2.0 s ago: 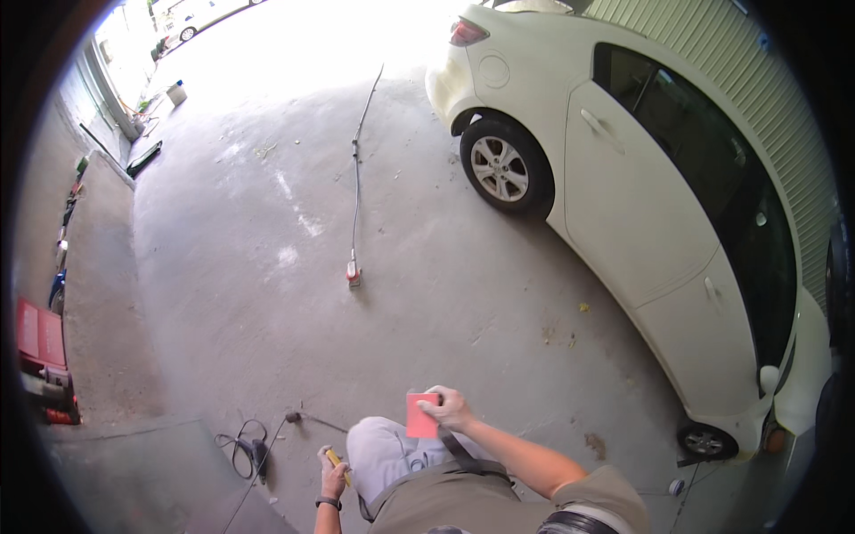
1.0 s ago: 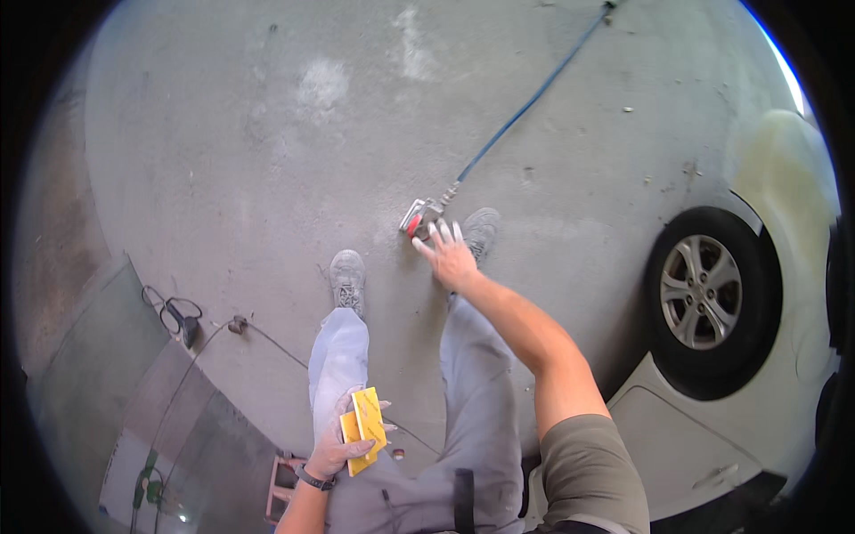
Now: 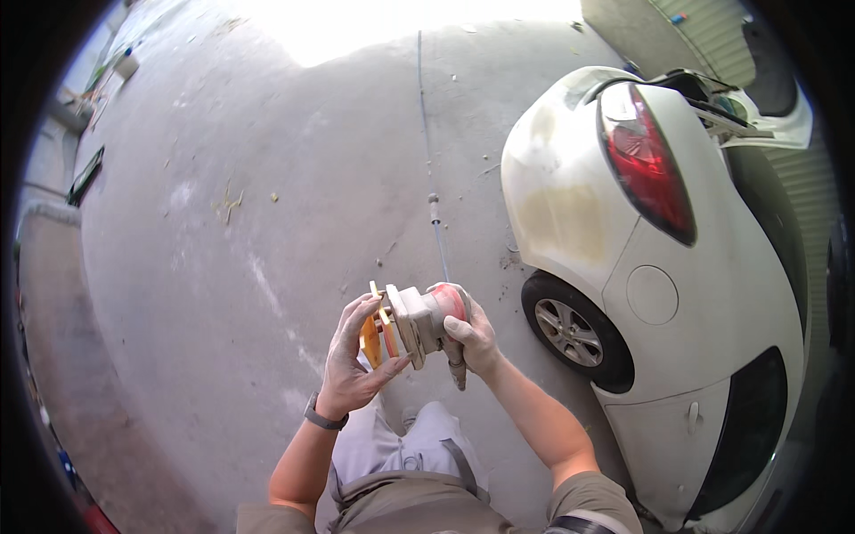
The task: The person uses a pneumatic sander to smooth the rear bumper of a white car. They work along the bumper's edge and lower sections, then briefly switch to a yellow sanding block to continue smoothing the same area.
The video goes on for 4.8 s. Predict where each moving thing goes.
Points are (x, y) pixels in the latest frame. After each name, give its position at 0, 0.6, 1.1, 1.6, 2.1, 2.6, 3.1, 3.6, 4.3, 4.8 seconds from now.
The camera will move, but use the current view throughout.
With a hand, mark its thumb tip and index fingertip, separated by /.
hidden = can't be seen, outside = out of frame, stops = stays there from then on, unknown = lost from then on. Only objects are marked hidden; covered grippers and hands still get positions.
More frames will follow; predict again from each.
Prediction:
red and grey pneumatic sander: (427, 320) (478, 177) (523, 155) (553, 242) (574, 250) (576, 278) (574, 280) (599, 223) (594, 265) (596, 211)
yellow and red sanding pads: (377, 334) (440, 147) (503, 120) (505, 201) (535, 243) (541, 268) (538, 254) (535, 238) hidden hidden
blue air hose: (440, 240) (408, 139) (462, 96) (485, 121) (490, 137) (477, 140) (482, 142) (479, 129) (479, 133) (470, 128)
left hand: (406, 363)/(377, 299) (459, 177)/(455, 124) (513, 137)/(520, 129) (508, 213)/(511, 212) (544, 249)/(553, 243) (546, 274)/(561, 266) (544, 278)/(553, 279) (557, 219)/(569, 226) (561, 266)/(572, 269) (552, 211)/(569, 220)
right hand: (443, 317)/(432, 290) (494, 178)/(481, 169) (522, 161)/(537, 164) (538, 236)/(560, 259) (558, 244)/(578, 263) (565, 268)/(582, 290) (570, 270)/(581, 291) (586, 222)/(606, 239) (588, 260)/(601, 279) (583, 207)/(603, 219)

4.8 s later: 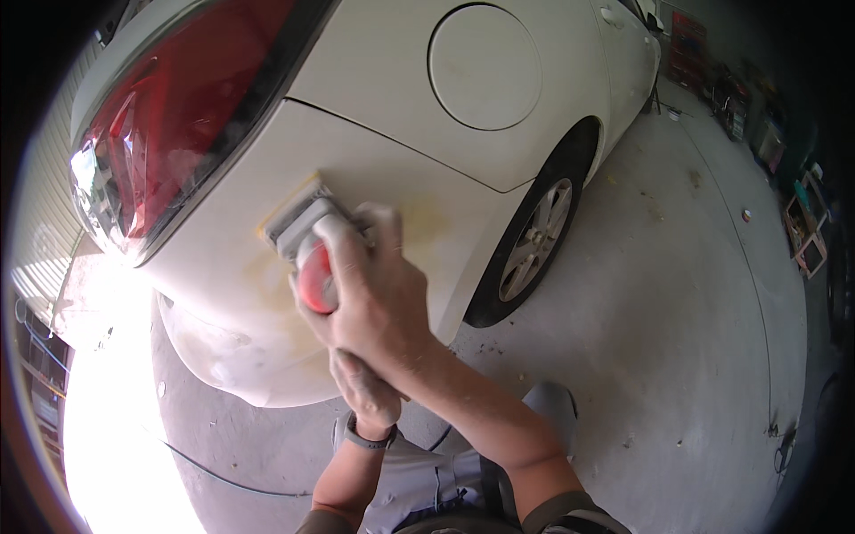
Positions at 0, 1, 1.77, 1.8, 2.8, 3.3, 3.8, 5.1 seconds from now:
red and grey pneumatic sander: (310, 248) (314, 252) (293, 315) (287, 305) (303, 370) (303, 345) (341, 355) (342, 324)
yellow and red sanding pads: hidden (395, 352) (365, 414) (367, 408) (382, 450) (397, 437) (392, 438) (387, 431)
blue air hose: (234, 482) (184, 467) (197, 442) (195, 441) (209, 442) (211, 437) (223, 426) (270, 427)
left hand: (336, 361)/(350, 306) (398, 368)/(389, 304) (313, 375)/(360, 326) (316, 369)/(364, 318) (328, 413)/(366, 373) (339, 406)/(379, 369) (370, 401)/(397, 390) (341, 372)/(350, 339)
right hand: (307, 282)/(323, 225) (326, 285)/(291, 255) (313, 347)/(278, 336) (309, 341)/(274, 328) (328, 400)/(298, 387) (329, 382)/(292, 366) (346, 391)/(336, 359) (351, 360)/(339, 333)

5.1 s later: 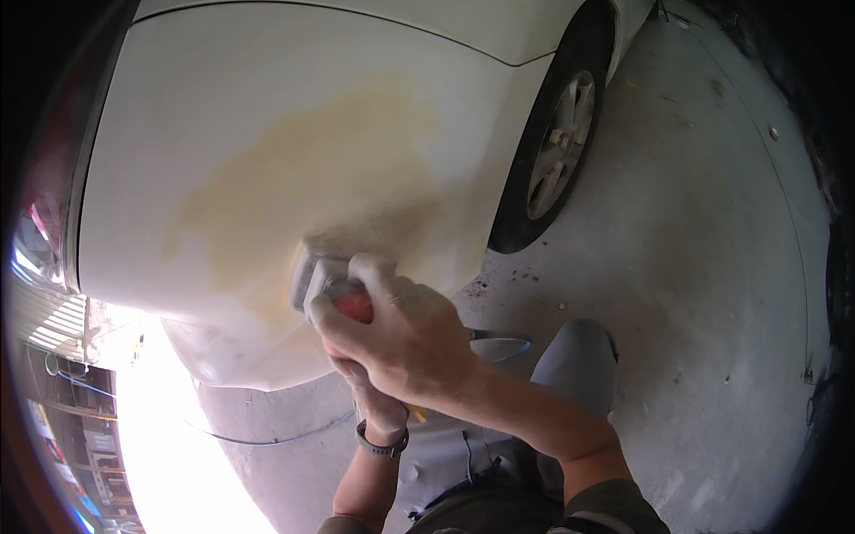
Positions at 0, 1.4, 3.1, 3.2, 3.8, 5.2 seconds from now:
red and grey pneumatic sander: (334, 287) (327, 188) (296, 336) (316, 324) (306, 377) (499, 276)
yellow and red sanding pads: (415, 413) (424, 381) hidden hidden hidden (413, 418)
blue air hose: (267, 441) (226, 479) (251, 419) (253, 417) (251, 421) (322, 418)
left hand: (344, 350)/(353, 300) (403, 354)/(369, 270) (416, 431)/(410, 376) (427, 426)/(420, 370) (366, 448)/(371, 408) (431, 422)/(437, 392)
right hand: (356, 330)/(330, 302) (326, 224)/(330, 168) (304, 373)/(276, 342) (324, 357)/(304, 325) (313, 398)/(290, 384) (472, 281)/(521, 259)

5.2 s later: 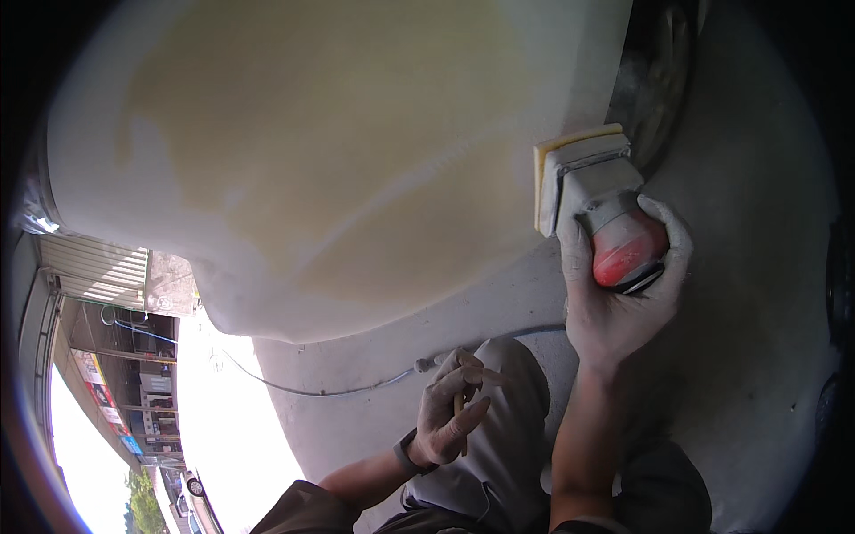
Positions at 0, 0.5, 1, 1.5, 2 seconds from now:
red and grey pneumatic sander: (604, 214) (330, 327) (494, 250) (345, 336) (456, 277)
yellow and red sanding pads: (462, 400) (393, 435) (478, 386) (397, 433) (454, 387)
blue air hose: (327, 392) (520, 350) (344, 407) (531, 342) (594, 335)
left hand: (484, 410)/(500, 370) (327, 386)/(320, 351) (467, 306)/(486, 283) (348, 371)/(357, 348) (442, 326)/(468, 316)
right hand: (565, 219)/(637, 191) (320, 360)/(310, 330) (458, 278)/(515, 236) (336, 373)/(330, 352) (446, 300)/(485, 260)

